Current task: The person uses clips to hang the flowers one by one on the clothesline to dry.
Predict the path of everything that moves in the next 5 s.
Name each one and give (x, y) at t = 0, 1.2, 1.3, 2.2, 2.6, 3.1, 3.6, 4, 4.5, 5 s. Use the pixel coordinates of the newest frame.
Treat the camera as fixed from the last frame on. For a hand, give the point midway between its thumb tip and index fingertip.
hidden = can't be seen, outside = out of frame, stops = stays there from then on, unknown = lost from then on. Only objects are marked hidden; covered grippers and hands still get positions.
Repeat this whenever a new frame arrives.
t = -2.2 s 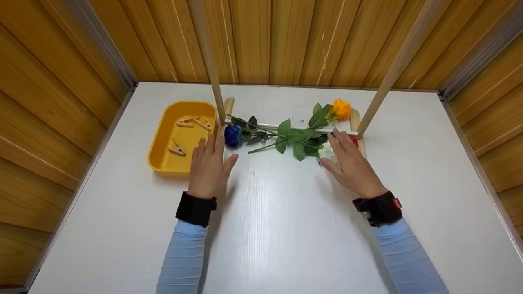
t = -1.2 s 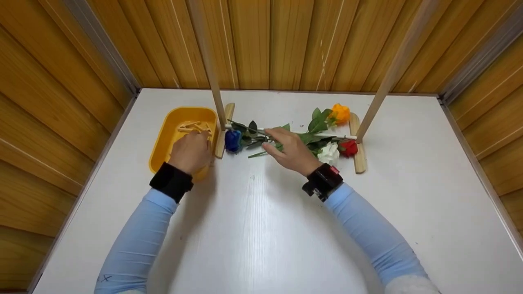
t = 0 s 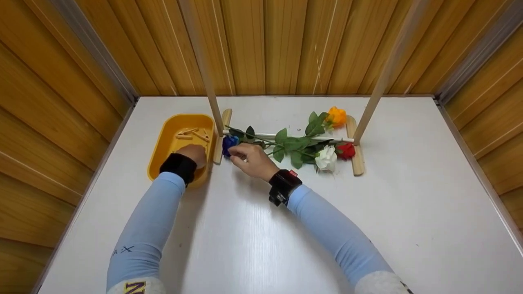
beige clothes clip: hidden hidden (220, 136) (256, 149) (270, 154) (278, 159) (281, 160) (286, 158) (285, 158) (291, 157)
left hand: (208, 166) (217, 144) (223, 146) (259, 158) (274, 161) (282, 162) (287, 165) (288, 170) stops
right hand: (234, 157) (244, 156) (245, 155) (263, 156) (277, 156) (283, 161) (288, 159) (292, 156) (288, 164) (295, 160)

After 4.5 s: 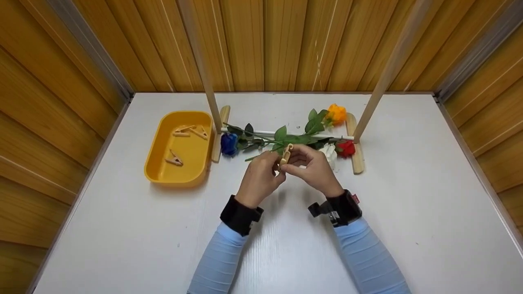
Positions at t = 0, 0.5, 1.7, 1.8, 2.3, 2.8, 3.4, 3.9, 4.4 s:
white rose with leafy stem: (293, 140) (293, 140) (295, 143) (295, 143) (295, 144) (297, 138) (300, 137) (303, 159) (306, 172)
beige clothes clip: (285, 156) (291, 155) (319, 141) (319, 140) (320, 140) (320, 139) (327, 137) stops
left hand: (286, 171) (287, 172) (290, 156) (289, 154) (285, 149) (288, 139) (294, 142) (299, 162) (303, 176)
right hand: (288, 162) (295, 159) (323, 145) (323, 145) (325, 144) (325, 144) (332, 141) stops

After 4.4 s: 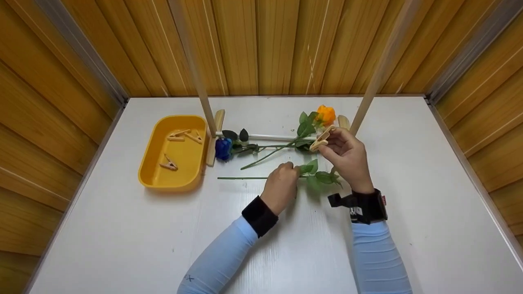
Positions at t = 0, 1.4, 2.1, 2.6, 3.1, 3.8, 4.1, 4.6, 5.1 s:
white rose with leafy stem: (300, 175) (297, 187) (296, 188) (296, 187) (296, 187) (295, 179) (289, 175) (286, 169) (293, 157)
left hand: (297, 178) (281, 182) (262, 182) (260, 186) (261, 187) (261, 175) (260, 165) (259, 154) (272, 138)

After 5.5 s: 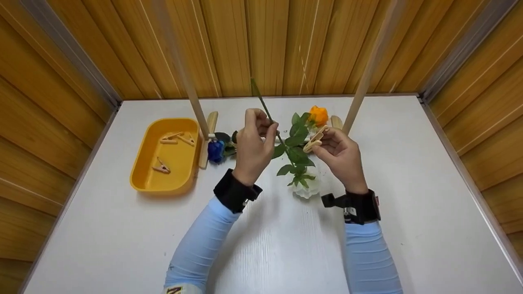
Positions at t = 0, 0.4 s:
white rose with leafy stem: (288, 152) (294, 141)
beige clothes clip: (315, 140) (325, 132)
left hand: (276, 123) (293, 106)
right hand: (319, 143) (329, 135)

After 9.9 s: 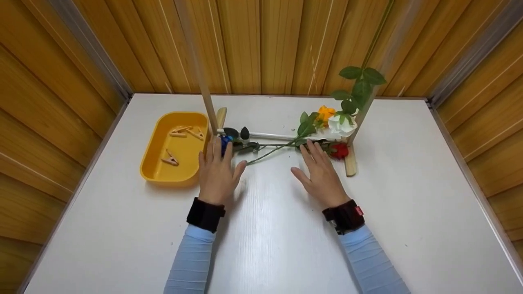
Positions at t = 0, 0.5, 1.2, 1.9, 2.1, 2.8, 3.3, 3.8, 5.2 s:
left hand: (241, 154) (217, 150) (190, 153) (191, 162) (190, 161) (195, 159) (197, 148) (238, 137) (300, 158)
right hand: (301, 160) (279, 151) (252, 150) (249, 152) (249, 151) (254, 150) (263, 149) (275, 142) (292, 159)

